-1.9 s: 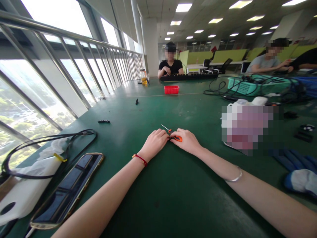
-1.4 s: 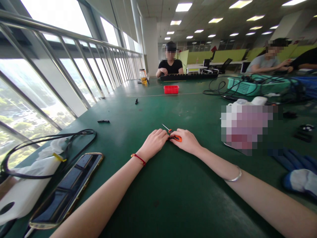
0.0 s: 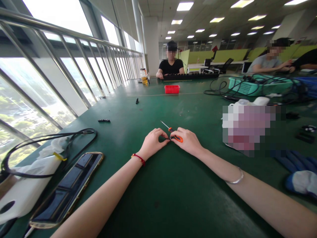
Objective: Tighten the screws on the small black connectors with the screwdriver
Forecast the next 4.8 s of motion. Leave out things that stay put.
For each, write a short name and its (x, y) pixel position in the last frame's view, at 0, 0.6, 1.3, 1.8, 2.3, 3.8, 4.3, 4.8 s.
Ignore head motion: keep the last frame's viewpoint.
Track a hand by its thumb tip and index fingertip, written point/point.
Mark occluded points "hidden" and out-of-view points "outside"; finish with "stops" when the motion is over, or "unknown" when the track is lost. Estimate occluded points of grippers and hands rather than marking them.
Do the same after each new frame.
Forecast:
orange and black screwdriver: (172, 132) (173, 132) (172, 130) (173, 132) (172, 133) (172, 133) (174, 128) (174, 124)
right hand: (173, 139)/(171, 138) (173, 139)/(171, 137) (174, 138)/(172, 137) (173, 140)/(172, 137) (172, 139)/(171, 138) (171, 139)/(170, 139) (175, 136)/(171, 132) (169, 115)/(175, 121)

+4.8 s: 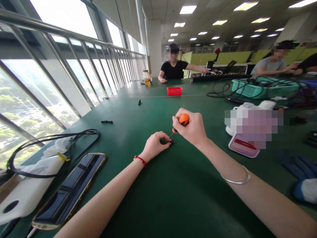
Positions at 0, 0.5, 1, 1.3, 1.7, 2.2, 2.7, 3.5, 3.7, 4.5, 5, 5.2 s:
orange and black screwdriver: (178, 126) (176, 128) (175, 129) (175, 130) (175, 128) (183, 141) (188, 141) (189, 140) (190, 140) (190, 142) (191, 138) (187, 134)
right hand: (174, 118)/(179, 124) (170, 124)/(174, 128) (166, 126)/(173, 125) (166, 128)/(172, 125) (166, 128)/(171, 121) (175, 139)/(172, 134) (176, 142)/(175, 142) (177, 141)/(175, 141) (178, 141)/(177, 140) (177, 142)/(176, 142) (189, 136)/(187, 133) (184, 134)/(183, 134)

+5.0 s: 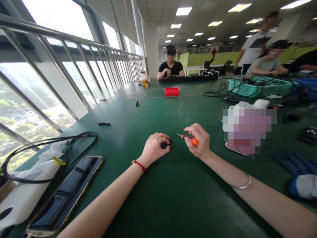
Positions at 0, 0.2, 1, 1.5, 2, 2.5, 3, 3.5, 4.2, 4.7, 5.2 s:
orange and black screwdriver: (188, 138) (185, 134) (180, 135) (179, 135) (179, 135) (179, 135) (181, 125) (182, 119) (178, 137) (186, 140) (186, 139)
small black connector: (170, 142) (170, 142) (169, 143) (115, 142) (114, 143) (115, 142) (142, 143) (170, 144) stops
left hand: (168, 147)/(169, 147) (168, 147)/(169, 147) (169, 147)/(170, 147) (116, 143)/(114, 144) (113, 142)/(111, 143) (114, 143)/(112, 142) (141, 144)/(142, 143) (169, 146)/(170, 145) stops
right hand: (185, 137)/(184, 134) (181, 134)/(181, 135) (181, 141)/(177, 137) (180, 141)/(176, 138) (180, 141)/(176, 138) (181, 141)/(176, 138) (181, 128)/(181, 125) (181, 117)/(182, 118) (174, 141)/(171, 140) (173, 145)/(171, 145) (173, 145)/(171, 144)

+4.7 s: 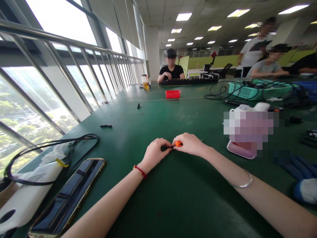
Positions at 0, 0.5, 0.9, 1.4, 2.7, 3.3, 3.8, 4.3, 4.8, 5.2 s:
orange and black screwdriver: (187, 142) (187, 142) (190, 141) (190, 142) (188, 144) (187, 143) (187, 143) (187, 133) (181, 137) (181, 136)
right hand: (175, 148)/(173, 147) (175, 147)/(172, 147) (179, 147)/(176, 149) (176, 148)/(175, 148) (173, 150)/(173, 149) (174, 149)/(173, 149) (174, 149)/(173, 149) (179, 133)/(173, 133) (179, 127)/(182, 135) (181, 126)/(183, 135)

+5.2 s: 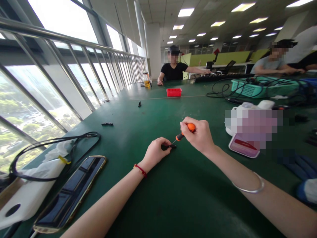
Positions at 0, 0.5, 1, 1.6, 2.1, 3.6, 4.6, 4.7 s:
right hand: (181, 125)/(184, 133) (177, 131)/(176, 124) (174, 130)/(178, 126) (175, 131)/(176, 123) (174, 130)/(178, 122) (172, 132)/(174, 128) (170, 133)/(173, 127) (170, 133)/(173, 126)

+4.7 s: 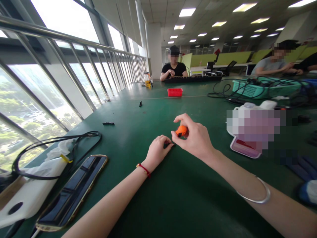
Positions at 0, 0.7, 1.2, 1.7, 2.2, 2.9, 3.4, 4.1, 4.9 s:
orange and black screwdriver: (179, 135) (179, 137) (178, 137) (177, 134) (174, 133) (180, 136) (178, 134) (179, 135) (183, 130)
right hand: (172, 133)/(175, 125) (171, 134)/(174, 127) (172, 135)/(172, 127) (172, 135)/(173, 122) (172, 136)/(173, 120) (173, 133)/(175, 126) (174, 133)/(176, 122) (172, 133)/(176, 130) (180, 129)/(184, 129)

